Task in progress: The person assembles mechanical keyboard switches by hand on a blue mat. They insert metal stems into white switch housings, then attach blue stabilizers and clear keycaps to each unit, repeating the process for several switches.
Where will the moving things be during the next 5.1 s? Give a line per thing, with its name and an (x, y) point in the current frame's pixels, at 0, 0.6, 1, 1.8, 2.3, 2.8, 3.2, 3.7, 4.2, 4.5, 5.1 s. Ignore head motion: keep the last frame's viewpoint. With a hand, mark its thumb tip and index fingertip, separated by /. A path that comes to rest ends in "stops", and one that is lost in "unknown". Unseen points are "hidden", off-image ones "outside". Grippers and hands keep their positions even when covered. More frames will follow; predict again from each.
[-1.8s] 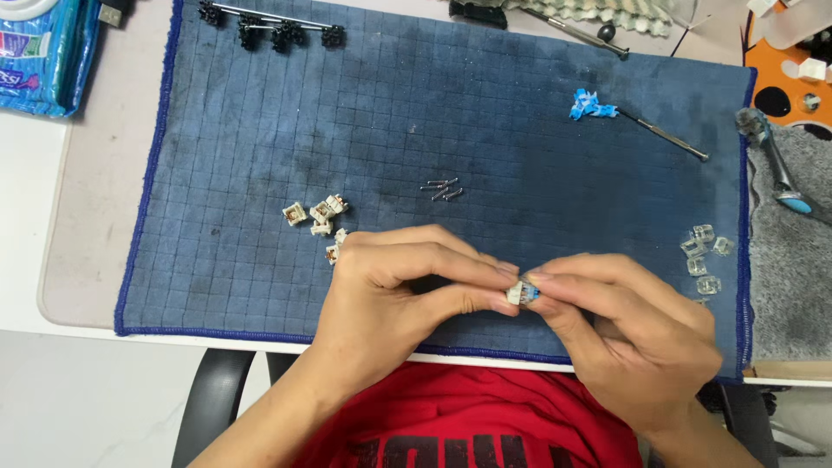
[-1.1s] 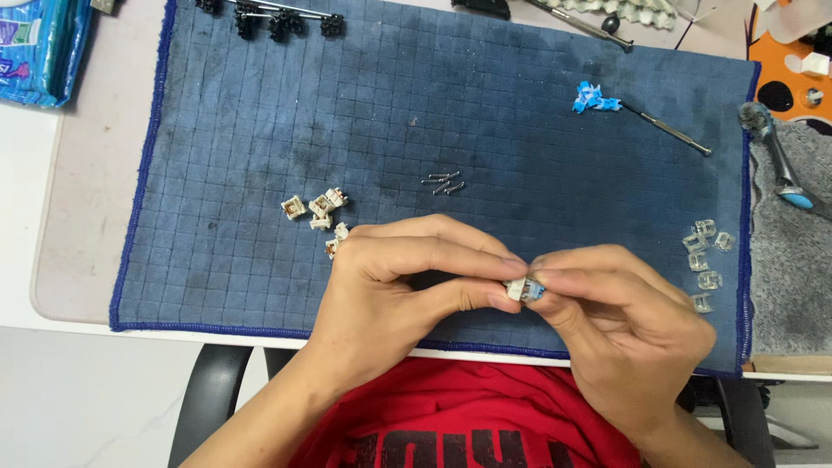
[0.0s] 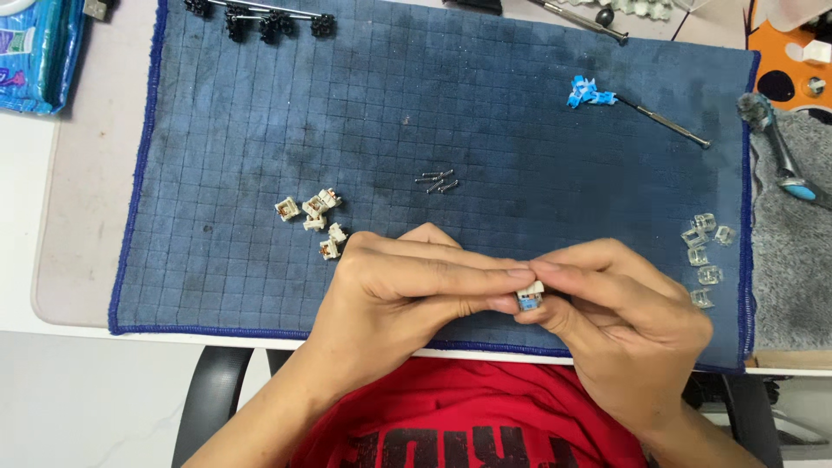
left hand: (501, 302)/(522, 287) (515, 294)/(516, 274) (513, 289)/(513, 268) (511, 317)/(514, 288) (512, 321)/(513, 292) (514, 310)/(515, 292) (510, 305)/(522, 287) (517, 300)/(529, 283) (529, 304)/(543, 263) (527, 282)/(538, 253) (347, 267)/(319, 147)
right hand: (529, 302)/(539, 267) (519, 308)/(540, 276) (525, 295)/(523, 266) (511, 314)/(539, 286) (522, 326)/(542, 293) (526, 310)/(538, 275) (527, 295)/(536, 285) (533, 292)/(537, 277) (539, 295)/(532, 264) outside outside

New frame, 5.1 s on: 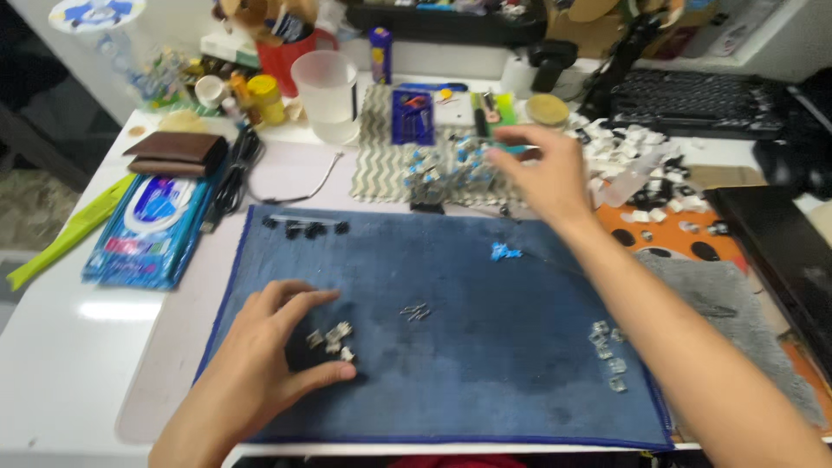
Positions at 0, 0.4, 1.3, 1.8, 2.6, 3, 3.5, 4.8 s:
small metal spring: hidden hidden hidden hidden (441, 322) (442, 325) (437, 318) (394, 296)
left hand: (354, 372)/(339, 295) (336, 338)/(334, 303) (404, 312)/(402, 315) (387, 316)/(395, 312) (436, 329)/(440, 331) (437, 324)/(436, 334) (429, 321)/(426, 318) (386, 298)/(386, 294)
right hand: (489, 155)/(491, 134) (487, 268)/(481, 262) (521, 341)/(514, 329) (435, 329)/(433, 326) (453, 335)/(452, 317) (445, 340)/(455, 329) (463, 337)/(452, 330) (454, 340)/(452, 322)

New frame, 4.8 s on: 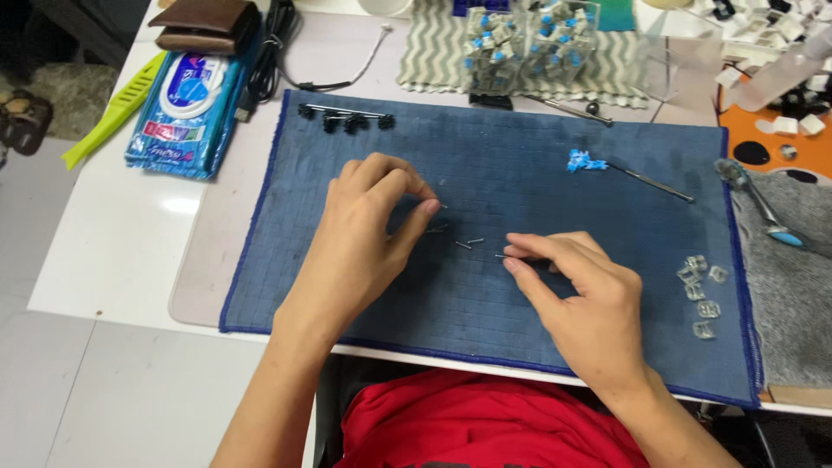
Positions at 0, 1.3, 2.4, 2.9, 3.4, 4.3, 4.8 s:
left hand: (432, 207)/(432, 202) (363, 278)/(378, 237) (342, 254)/(351, 238) (398, 265)/(406, 205) (401, 249)/(400, 225) (400, 245)/(397, 225) (386, 240)/(393, 202)
right hand: (509, 262)/(509, 241) (542, 249)/(538, 237) (533, 248)/(527, 244) (535, 248)/(527, 240) (537, 250)/(526, 243) (477, 293)/(463, 249) (504, 270)/(504, 264)

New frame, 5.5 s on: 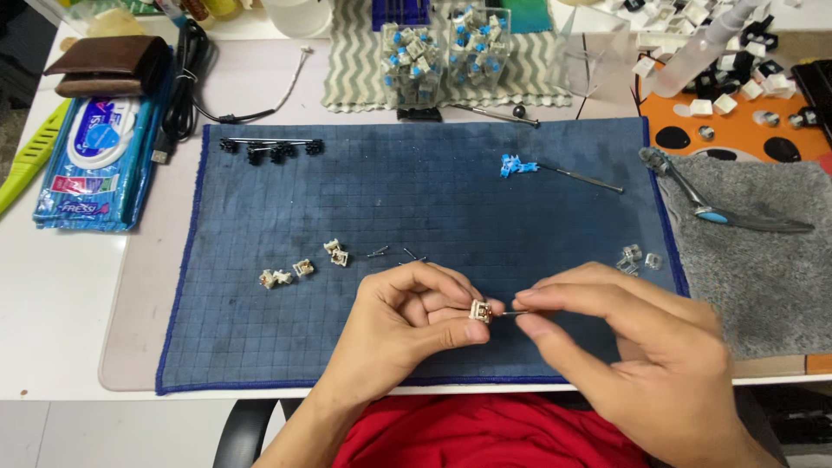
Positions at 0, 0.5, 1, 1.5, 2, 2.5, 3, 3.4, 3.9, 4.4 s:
white switch housing: (481, 312) (482, 310) (468, 292) (466, 293) (463, 290) stops
small metal spring: (511, 313) (495, 310) (476, 295) (473, 298) (472, 296) (473, 297) (474, 294) stops
clear switch top: hidden hidden hidden (617, 258) (529, 258) (519, 254) stops
blue switch stem: hidden hidden hidden hidden hidden hidden (526, 163) (544, 183) (550, 242) (535, 238)
left hand: (481, 336)/(462, 306) (483, 334)/(474, 298) (468, 315)/(459, 291) (465, 316)/(461, 286) (464, 314)/(457, 283) (466, 313)/(456, 284) (463, 310)/(457, 285) (462, 307)/(455, 283) stops
right hand: (522, 318)/(524, 302) (501, 314)/(503, 294) (684, 255)/(664, 247) (633, 267)/(609, 243) (545, 257)/(525, 201) (519, 255)/(493, 219) (534, 169)/(525, 153) (549, 195)/(545, 185) (558, 256)/(561, 224) (542, 244)/(536, 233)

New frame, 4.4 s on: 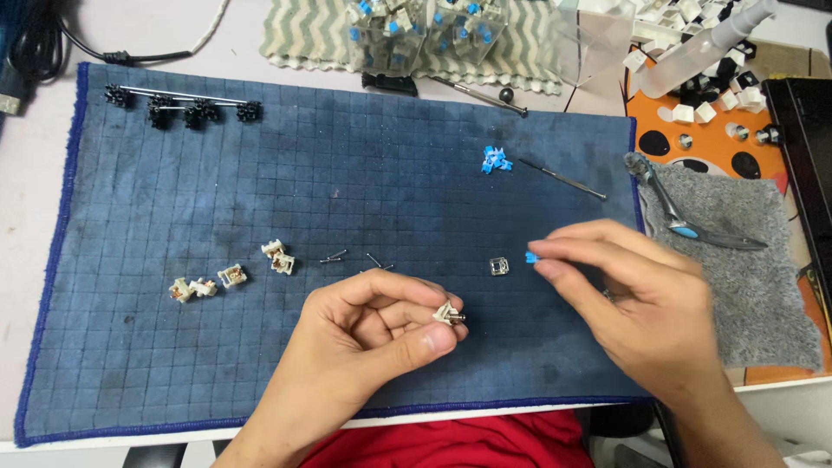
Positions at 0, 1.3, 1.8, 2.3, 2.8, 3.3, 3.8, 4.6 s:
white switch housing: (447, 315) (439, 298) (471, 372) (499, 415) (505, 426) (492, 401) (508, 456) (504, 437)
small metal spring: (459, 317) (450, 301) (486, 376) (515, 418) hidden hidden hidden hidden
clear switch top: (498, 266) (509, 272) (548, 337) (517, 377) (514, 382) (516, 398) (518, 417) hidden
blue switch stem: (532, 257) (515, 278) (564, 362) (530, 404) (528, 410) (533, 432) (538, 458) hidden
left hand: (443, 342)/(443, 308) (435, 324)/(436, 292) (467, 400)/(469, 359) (492, 444)/(496, 414) (501, 459)/(499, 422) (497, 442)/(482, 330) outside/(508, 418) (503, 457)/(507, 419)
right hand: (539, 264)/(533, 251) (518, 292)/(506, 269) (540, 389)/(551, 347) (513, 423)/(527, 393) (515, 428)/(520, 396) (554, 414)/(507, 389) (533, 441)/(548, 433) (537, 462)/(518, 451)

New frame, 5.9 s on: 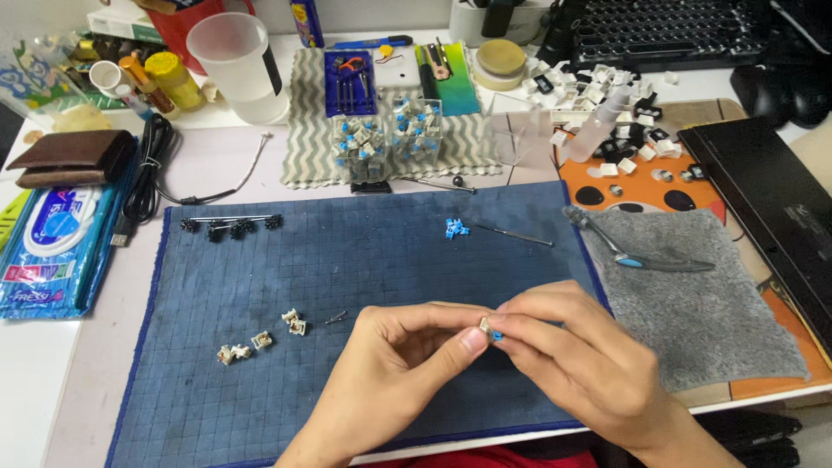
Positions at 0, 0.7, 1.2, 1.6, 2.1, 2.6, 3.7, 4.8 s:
white switch housing: (487, 326) (435, 192) hidden hidden hidden hidden hidden hidden
white switch housing: (298, 326) (298, 326) (298, 326) (298, 326) (299, 285) (393, 284) (451, 305) (426, 295)
small metal spring: hidden hidden hidden hidden (359, 328) (420, 303) (455, 305) (429, 293)
left hand: (482, 340)/(500, 324) (393, 281)/(405, 247) (228, 322)/(232, 295) (283, 353)/(305, 308) (298, 301)/(298, 290) (379, 294)/(399, 269) (435, 314)/(451, 294) (410, 300)/(425, 281)
right hand: (502, 344)/(495, 321) (452, 195)/(437, 184) (443, 104)/(426, 96) (421, 134)/(402, 101) (371, 332)/(366, 324) (427, 309)/(423, 306) (586, 288)/(577, 276) (453, 239)/(463, 229)

